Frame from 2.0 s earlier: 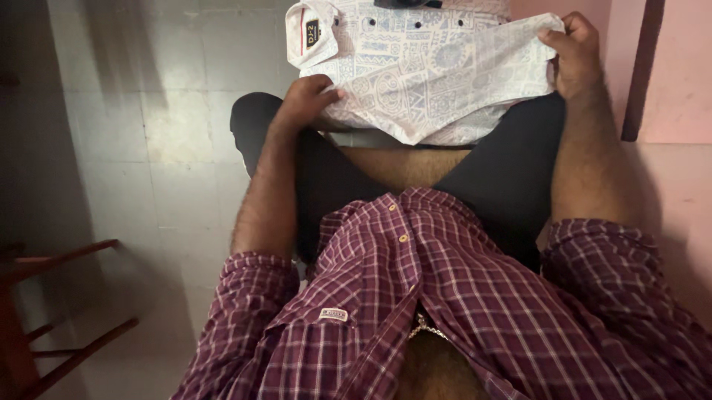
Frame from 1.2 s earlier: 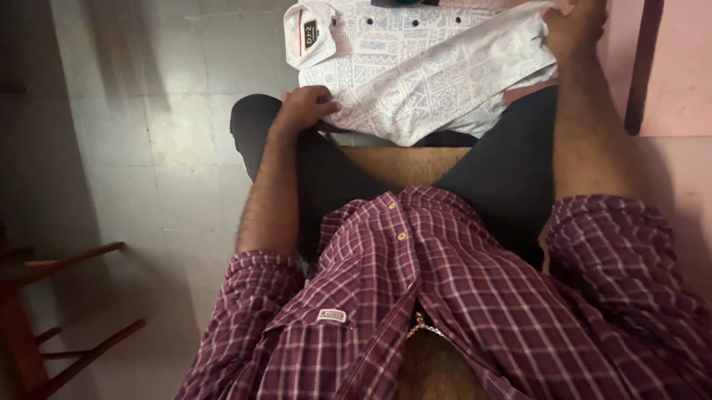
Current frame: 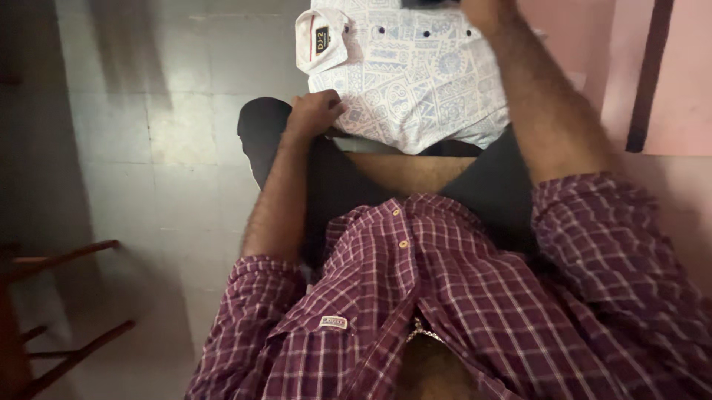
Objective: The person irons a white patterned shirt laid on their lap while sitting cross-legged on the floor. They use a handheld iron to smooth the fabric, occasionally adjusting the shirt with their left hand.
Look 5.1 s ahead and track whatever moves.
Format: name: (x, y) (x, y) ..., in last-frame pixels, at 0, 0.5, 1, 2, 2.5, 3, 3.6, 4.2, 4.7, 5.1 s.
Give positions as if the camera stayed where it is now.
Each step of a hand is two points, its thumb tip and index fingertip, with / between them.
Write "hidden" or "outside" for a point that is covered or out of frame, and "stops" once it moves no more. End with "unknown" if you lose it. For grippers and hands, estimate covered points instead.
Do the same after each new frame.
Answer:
white patterned shirt: (409, 69) (414, 66) (400, 44) stops
black iron with gray-blue handle: hidden hidden (410, 15) outside outside (409, 8) outside outside outside outside
left hand: (344, 108)/(337, 104) (342, 85)/(338, 79) (402, 106)/(384, 57) (406, 93)/(375, 46) (407, 90)/(376, 43) (408, 93)/(377, 47) (407, 94)/(377, 48) (408, 96)/(377, 49) (408, 94)/(379, 47) (408, 89)/(378, 43)

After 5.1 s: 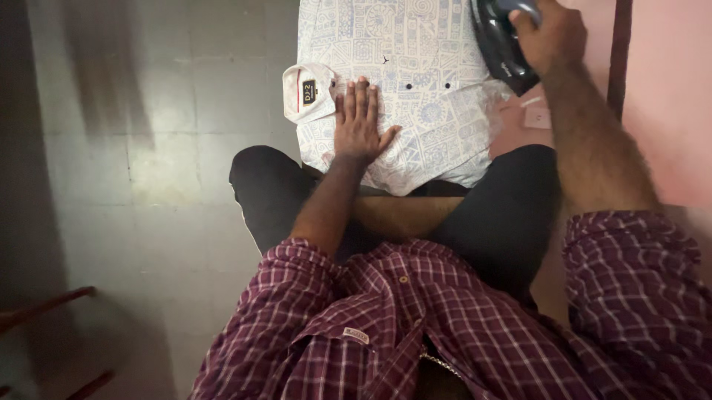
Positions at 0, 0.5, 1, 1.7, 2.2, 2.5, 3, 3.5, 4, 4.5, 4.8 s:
black iron with gray-blue handle: (504, 39) (397, 51) (379, 49) (374, 33) (371, 57) (369, 49) (370, 28) (377, 22) (378, 48) (395, 63) (408, 60)
right hand: (516, 16)/(531, 4) (399, 47)/(402, 23) (378, 40)/(386, 21) (367, 18)/(380, 2) (371, 55)/(372, 37) (364, 44)/(373, 26) (364, 4)/outside (370, 3)/outside (376, 43)/(384, 22) (400, 63)/(402, 43) (413, 56)/(420, 36)

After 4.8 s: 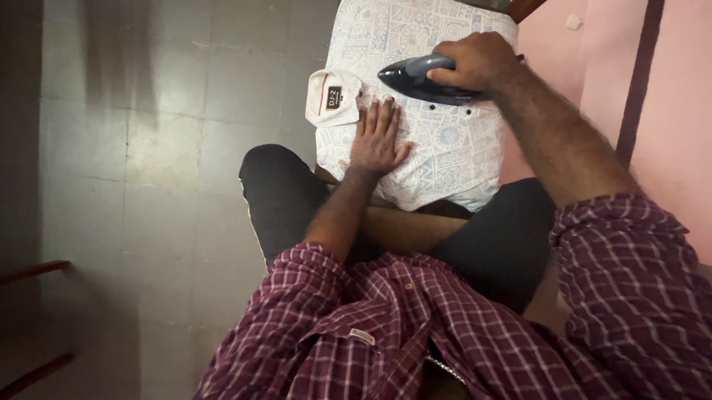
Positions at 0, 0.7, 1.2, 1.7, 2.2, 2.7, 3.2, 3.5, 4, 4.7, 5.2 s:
black iron with gray-blue handle: (427, 80) (447, 54) (431, 65) (424, 79) (463, 75) (484, 68) (509, 86) (510, 86) (471, 70) (461, 77) (443, 75)
right hand: (433, 77)/(441, 59) (446, 26)/(467, 26) (431, 55)/(446, 42) (427, 80)/(436, 63) (464, 63)/(480, 50) (490, 42)/(511, 41) (522, 58)/(536, 68) (525, 55)/(541, 63) (473, 49)/(492, 47) (464, 37)/(478, 43) (447, 37)/(459, 43)

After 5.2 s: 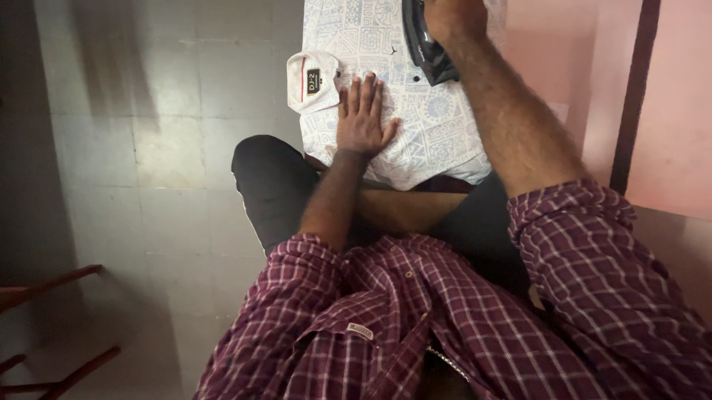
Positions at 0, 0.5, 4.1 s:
black iron with gray-blue handle: (428, 33) hidden (496, 33)

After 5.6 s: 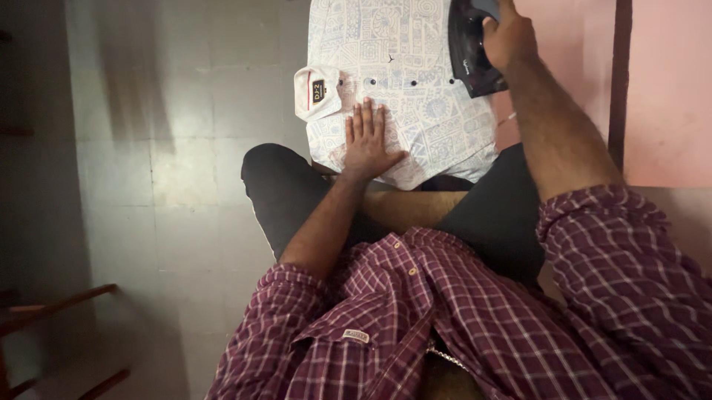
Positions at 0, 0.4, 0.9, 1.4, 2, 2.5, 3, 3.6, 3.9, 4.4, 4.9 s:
black iron with gray-blue handle: (476, 44) (490, 49) (506, 51) (515, 52) (514, 44) (506, 49) (508, 52) (526, 51) (507, 41) (413, 57) (426, 26)
right hand: (486, 21)/outside (507, 26)/(517, 7) (523, 29)/(536, 12) (533, 29)/(545, 26) (530, 16)/(537, 16) (519, 22)/(528, 26) (532, 17)/(534, 27) (544, 28)/(548, 30) (515, 18)/(527, 14) (414, 48)/(412, 25) (424, 2)/outside

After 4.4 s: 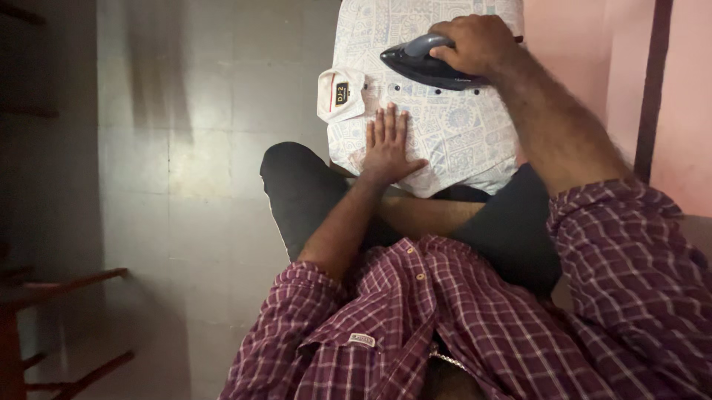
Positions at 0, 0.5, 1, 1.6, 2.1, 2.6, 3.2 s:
black iron with gray-blue handle: (432, 62) (446, 32) (438, 44) (423, 65) (411, 54) (410, 39) (409, 38)
right hand: (433, 53)/(432, 30) (446, 7)/(465, 3) (437, 24)/(444, 9) (421, 60)/(418, 41) (410, 42)/(417, 24) (405, 19)/(422, 14) (404, 13)/(422, 11)

